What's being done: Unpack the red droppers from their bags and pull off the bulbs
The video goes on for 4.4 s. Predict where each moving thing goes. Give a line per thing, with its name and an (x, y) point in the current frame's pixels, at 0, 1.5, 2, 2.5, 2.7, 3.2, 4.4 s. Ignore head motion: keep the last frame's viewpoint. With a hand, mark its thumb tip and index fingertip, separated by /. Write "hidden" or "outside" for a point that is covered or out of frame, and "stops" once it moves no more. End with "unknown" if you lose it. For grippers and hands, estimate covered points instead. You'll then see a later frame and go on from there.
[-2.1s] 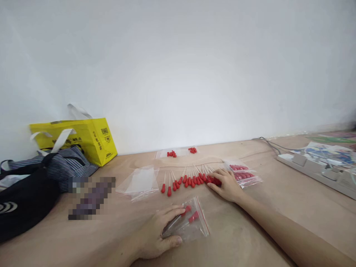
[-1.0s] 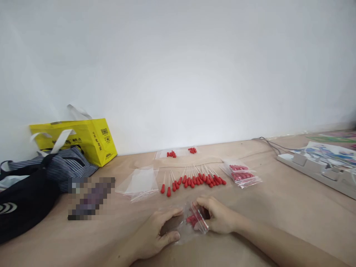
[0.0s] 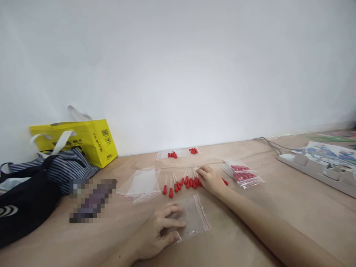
clear zip bag: (188, 219) (145, 184) stops
clear zip bag: (240, 171) (238, 166) (181, 220) (176, 236) (177, 236) (178, 241) (178, 243)
bunch of red-bulb droppers: hidden (241, 162) (192, 215) (187, 236) (188, 236) (188, 240) (188, 241)
bunch of red-bulb droppers: hidden (240, 159) (190, 209) (179, 225) (181, 225) (183, 228) (185, 229)
left hand: (179, 236)/(187, 226) (155, 198)/(155, 189) (153, 194)/(159, 190) (181, 248)/(188, 215) (182, 243)/(189, 216) (190, 214)/(200, 217) (190, 216)/(199, 217)
right hand: (200, 174)/(195, 175) (247, 159)/(244, 159) (207, 209)/(205, 215) (201, 216)/(202, 218) (198, 219)/(201, 220) (197, 227)/(200, 228) (193, 227)/(198, 230)

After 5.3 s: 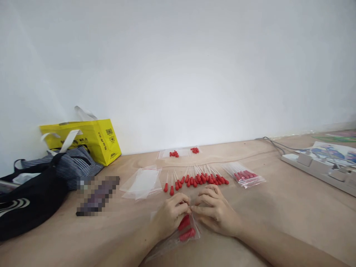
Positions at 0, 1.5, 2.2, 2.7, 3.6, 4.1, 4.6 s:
clear zip bag: (174, 235) (180, 224) (180, 216) (180, 219) (182, 216) (180, 213) (179, 213)
bunch of red-bulb droppers: (185, 236) (189, 226) (187, 219) (189, 221) (199, 209) (211, 192) (197, 172)
bunch of red-bulb droppers: (182, 223) (183, 213) (185, 209) (183, 210) (184, 208) (181, 206) (178, 205)
left hand: (186, 208)/(189, 218) (180, 241)/(185, 211) (180, 232)/(183, 200) (180, 232)/(184, 201) (179, 229)/(184, 203) (177, 226)/(183, 202) (174, 227)/(181, 205)
right hand: (199, 214)/(189, 212) (202, 225)/(195, 215) (192, 228)/(192, 214) (194, 232)/(194, 218) (197, 222)/(196, 208) (210, 195)/(212, 192) (196, 173)/(194, 173)

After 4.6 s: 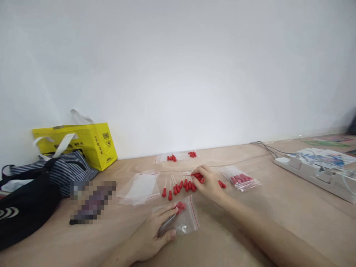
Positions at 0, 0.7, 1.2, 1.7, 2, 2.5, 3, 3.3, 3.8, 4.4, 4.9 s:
clear zip bag: (178, 218) (177, 223) (179, 223) (180, 222) (181, 224) (181, 222) (182, 225) (183, 224) (183, 225) (147, 193) (147, 190)
bunch of red-bulb droppers: (196, 177) (179, 186) (182, 186) (182, 186) (182, 186) (182, 186) (182, 186) (182, 186) (182, 186) hidden hidden
bunch of red-bulb droppers: (177, 210) (177, 212) (177, 214) (185, 215) (185, 215) (184, 215) (186, 221) (190, 222) (219, 184) (189, 177) (191, 183)
left hand: (174, 233)/(180, 210) (172, 232)/(180, 211) (173, 226)/(180, 208) (176, 232)/(181, 204) (176, 233)/(180, 205) (176, 231)/(182, 211) (177, 232)/(182, 212) (177, 232)/(182, 212) (171, 215)/(171, 210) (138, 192)/(135, 188) (153, 197)/(154, 190)
right hand: (195, 177)/(193, 177) (175, 189)/(178, 188) (198, 208)/(199, 212) (191, 221)/(187, 218) (187, 219)/(192, 217) (191, 223)/(191, 216) (190, 231)/(189, 224) (194, 230)/(194, 223) (221, 182)/(221, 179) (191, 179)/(187, 179) (194, 187)/(189, 185)

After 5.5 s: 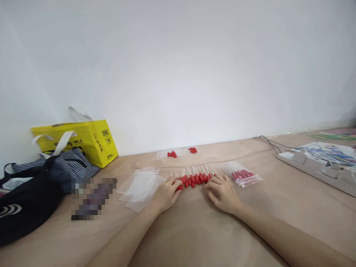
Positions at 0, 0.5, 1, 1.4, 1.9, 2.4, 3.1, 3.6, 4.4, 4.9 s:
clear zip bag: (242, 174) (242, 174) (239, 172) (237, 173) (238, 164) (195, 220) (181, 219) (180, 216) (181, 221) (181, 226)
bunch of red-bulb droppers: hidden hidden hidden hidden (240, 160) (203, 200) (188, 212) (187, 207) (185, 215) (185, 222)
bunch of red-bulb droppers: hidden hidden hidden hidden (241, 164) (202, 203) (189, 221) (187, 212) (189, 222) (186, 227)
left hand: (179, 190)/(183, 188) (184, 188)/(184, 182) (179, 211)/(182, 208) (175, 207)/(177, 201) (151, 193)/(149, 186) (180, 233)/(185, 197) (177, 247)/(187, 216) (169, 234)/(183, 215) (188, 213)/(197, 209) (189, 210)/(192, 216)
right hand: (210, 190)/(206, 191) (231, 173)/(227, 174) (239, 179)/(233, 179) (233, 181)/(229, 169) (246, 158)/(241, 158) (210, 190)/(206, 193) (205, 217)/(200, 226) (200, 206)/(201, 214) (200, 216)/(191, 214) (198, 213)/(194, 220)

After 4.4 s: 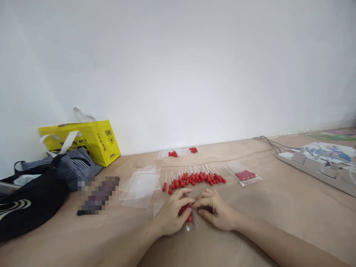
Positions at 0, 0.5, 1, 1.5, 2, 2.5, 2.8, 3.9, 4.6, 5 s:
bunch of red-bulb droppers: (185, 212) (185, 219) (185, 216) (184, 213) (186, 210) (185, 211) (185, 214) (199, 206) (200, 205) (216, 186)
bunch of red-bulb droppers: (189, 219) (186, 223) (185, 224) (184, 222) (187, 219) (185, 221) (186, 223) (187, 212) stops
left hand: (188, 210)/(197, 206) (189, 207)/(192, 213) unknown
right hand: (200, 213)/(191, 211) (197, 210)/(194, 217) (198, 211)/(199, 221) (201, 218)/(199, 222) (197, 228)/(195, 217) (196, 232)/(187, 207) (190, 239)/(188, 217) (201, 214)/(202, 204) (204, 204)/(206, 201) (218, 183)/(220, 182)

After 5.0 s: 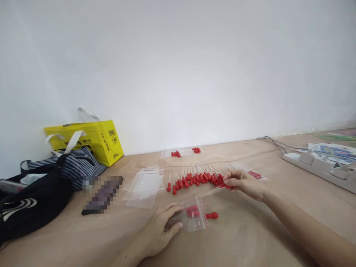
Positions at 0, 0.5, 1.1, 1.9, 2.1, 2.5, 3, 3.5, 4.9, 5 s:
clear zip bag: (186, 217) (186, 217) (185, 219) (181, 222) (181, 222) (181, 222) (181, 222) (186, 220) (194, 210) (195, 210)
bunch of red-bulb droppers: (221, 186) (186, 172) (184, 175) hidden hidden hidden hidden hidden hidden hidden
red-bulb dropper: (209, 216) (209, 216) (209, 216) (213, 207) (226, 191) (200, 171) (184, 178) hidden hidden hidden
left hand: (180, 225)/(186, 209) (180, 224)/(187, 211) (179, 220)/(185, 210) (165, 199)/(168, 193) (164, 194)/(169, 188) (175, 193)/(176, 179) (174, 192)/(179, 182) (191, 211)/(192, 198) (195, 219)/(197, 215) (194, 218)/(197, 216)
right hand: (224, 183)/(225, 182) (185, 173)/(184, 172) (185, 175)/(185, 177) (218, 211)/(220, 209) (228, 191)/(233, 191) (198, 170)/(201, 174) (182, 180)/(188, 178) (213, 197)/(210, 197) (206, 214)/(209, 211) (206, 215)/(209, 211)

